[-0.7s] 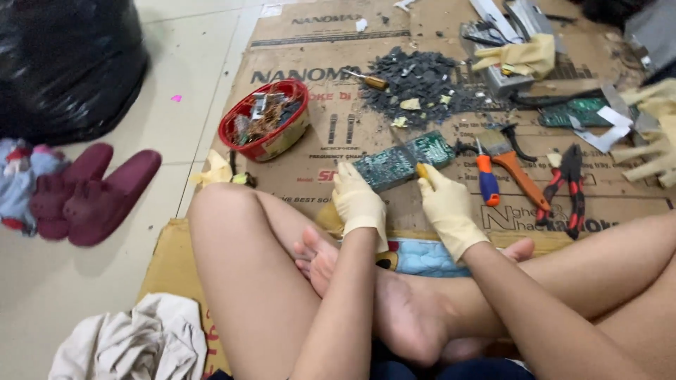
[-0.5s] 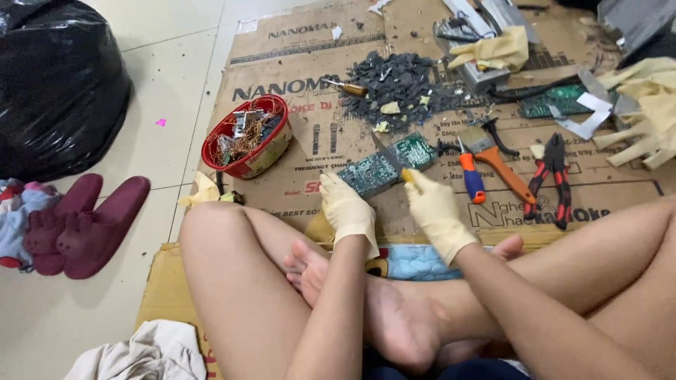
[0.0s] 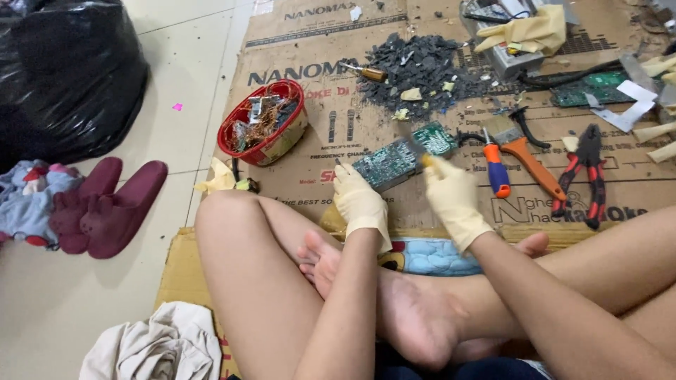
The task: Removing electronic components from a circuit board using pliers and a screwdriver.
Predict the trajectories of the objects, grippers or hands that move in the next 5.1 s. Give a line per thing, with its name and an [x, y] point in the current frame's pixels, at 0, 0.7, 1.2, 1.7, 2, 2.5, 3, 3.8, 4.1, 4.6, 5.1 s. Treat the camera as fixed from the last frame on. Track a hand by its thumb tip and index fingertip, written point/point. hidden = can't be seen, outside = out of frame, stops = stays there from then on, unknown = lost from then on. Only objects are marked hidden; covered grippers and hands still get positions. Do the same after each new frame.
yellow-handled knife: [419, 152] [435, 154] [442, 155] [438, 154] [437, 156] [439, 156] [438, 155] [421, 165] [434, 158] [420, 164] [432, 159]
left hand: [351, 188]/[344, 165] [350, 186]/[339, 163] [348, 184]/[339, 164] [346, 161]/[342, 167] [346, 163]/[341, 168] [350, 167]/[344, 166] [346, 179]/[338, 166] [353, 178]/[341, 164] [348, 161]/[341, 163] stops
right hand: [425, 171]/[424, 157] [443, 178]/[447, 180] [445, 176]/[453, 175] [444, 175]/[448, 175] [443, 178]/[448, 179] [448, 177]/[453, 175] [444, 178]/[448, 177] [434, 187]/[438, 184] [441, 180]/[445, 180] [430, 186]/[435, 186] [439, 181]/[445, 183]

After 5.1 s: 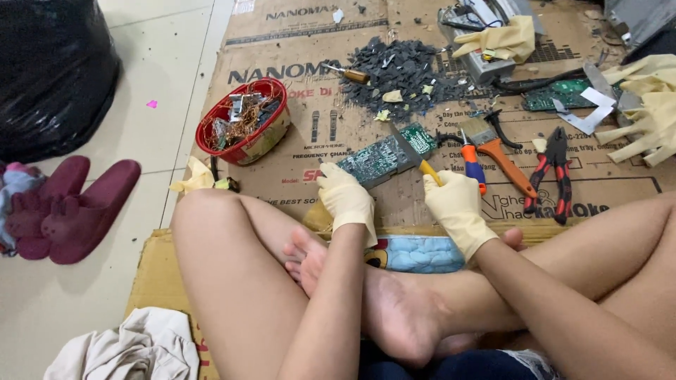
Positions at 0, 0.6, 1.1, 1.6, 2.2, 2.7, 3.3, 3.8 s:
yellow-handled knife: [417, 158] [412, 170] [428, 171] [420, 165] [410, 163] [404, 165] [408, 170] [402, 170]
left hand: [334, 161]/[332, 167] [343, 174]/[325, 157] [365, 193]/[349, 166] [380, 193]/[356, 165] [379, 192]/[355, 162] [381, 193]/[354, 160] [383, 198]/[357, 168] [388, 200]/[359, 166]
right hand: [424, 179]/[430, 181] [420, 192]/[424, 194] [421, 199]/[421, 197] [418, 177]/[420, 198] [409, 176]/[413, 194] [401, 182]/[405, 195] [407, 180]/[413, 198] [404, 184]/[412, 200]

